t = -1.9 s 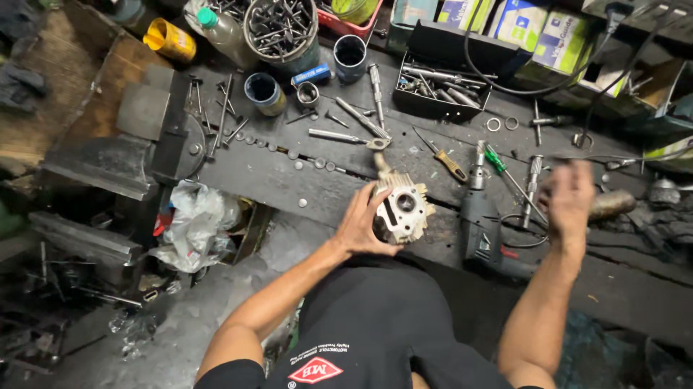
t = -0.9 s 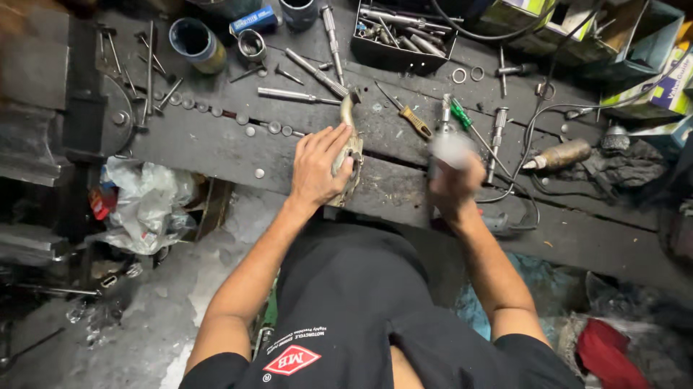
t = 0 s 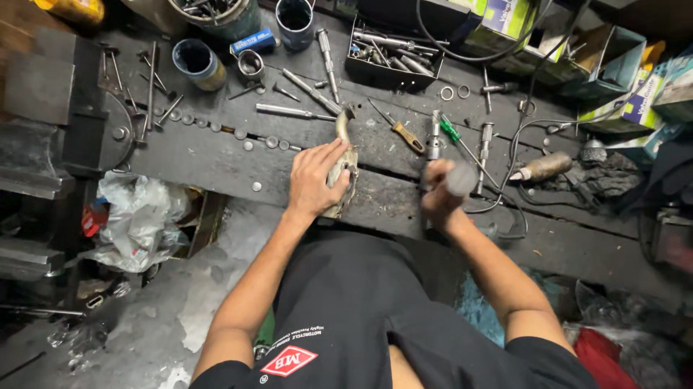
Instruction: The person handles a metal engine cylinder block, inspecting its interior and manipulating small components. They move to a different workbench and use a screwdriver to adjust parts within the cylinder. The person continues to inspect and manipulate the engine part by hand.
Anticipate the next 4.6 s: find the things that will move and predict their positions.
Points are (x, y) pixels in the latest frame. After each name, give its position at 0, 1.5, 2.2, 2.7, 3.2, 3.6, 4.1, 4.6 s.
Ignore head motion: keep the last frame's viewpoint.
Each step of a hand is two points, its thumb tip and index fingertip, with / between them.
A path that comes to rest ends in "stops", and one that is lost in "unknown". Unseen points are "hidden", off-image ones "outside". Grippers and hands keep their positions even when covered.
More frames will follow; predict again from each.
metal engine cylinder head with pipe: (342, 178) (343, 173) (343, 170) (341, 170) (342, 172) (340, 173) (344, 172) (329, 175)
small steel hammer: (458, 182) (373, 178) (429, 182) (377, 182) (374, 195) (372, 190) (457, 141) (493, 114)
left hand: (346, 172)/(344, 143) (347, 167)/(345, 139) (348, 168)/(344, 141) (347, 170)/(345, 143) (347, 169)/(344, 142) (347, 169)/(345, 141) (350, 169)/(346, 141) (348, 108)/(351, 121)
right hand: (408, 164)/(406, 160) (382, 184)/(389, 184) (400, 180)/(398, 177) (384, 190)/(389, 188) (379, 198)/(384, 198) (381, 191)/(383, 191) (463, 157)/(450, 151) (475, 162)/(472, 151)

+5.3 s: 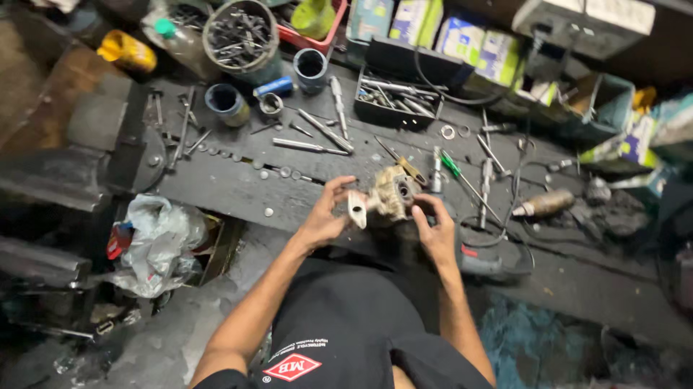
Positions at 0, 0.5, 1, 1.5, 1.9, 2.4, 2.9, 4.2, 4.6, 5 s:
metal engine cylinder head with pipe: (391, 194) (368, 211) (361, 214) (363, 207) (363, 207) (374, 210) (379, 210) stops
left hand: (360, 216)/(356, 182) (308, 249)/(334, 235) (350, 212)/(349, 197) (356, 209)/(354, 200) (353, 209)/(363, 198) (349, 206)/(372, 201) (367, 204)/(360, 186) (382, 247)/(359, 187) (375, 248)/(363, 195) (371, 242)/(370, 197)
right hand: (416, 210)/(417, 199) (393, 207)/(389, 201) (378, 190)/(378, 182) (389, 183)/(388, 178) (379, 198)/(380, 189) (389, 197)/(389, 189) (406, 222)/(402, 208) (498, 199)/(500, 192) (454, 197)/(450, 189) (422, 204)/(417, 198)

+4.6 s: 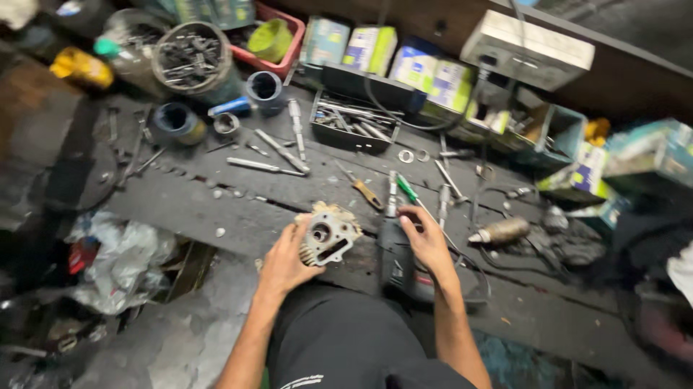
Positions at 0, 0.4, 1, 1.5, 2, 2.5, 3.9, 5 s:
metal engine cylinder head with pipe: (326, 234) (326, 233) (330, 232) (329, 233) (330, 234) (344, 227) (330, 209) (296, 202)
long thin steel rod tool: hidden hidden (373, 112) (415, 133) (380, 267) (404, 243) (384, 250) (353, 244)
left hand: (322, 271)/(309, 216) (316, 265)/(315, 219) (311, 262)/(322, 211) (311, 262)/(316, 211) (318, 264)/(306, 210) (303, 238)/(353, 253) (294, 232)/(322, 212) (267, 220)/(302, 217)
right hand: (402, 221)/(399, 213) (369, 227)/(366, 220) (400, 112)/(395, 104) (447, 158)/(450, 153) (419, 273)/(409, 270) (429, 274)/(430, 261) (412, 287)/(411, 270) (511, 289)/(494, 265)

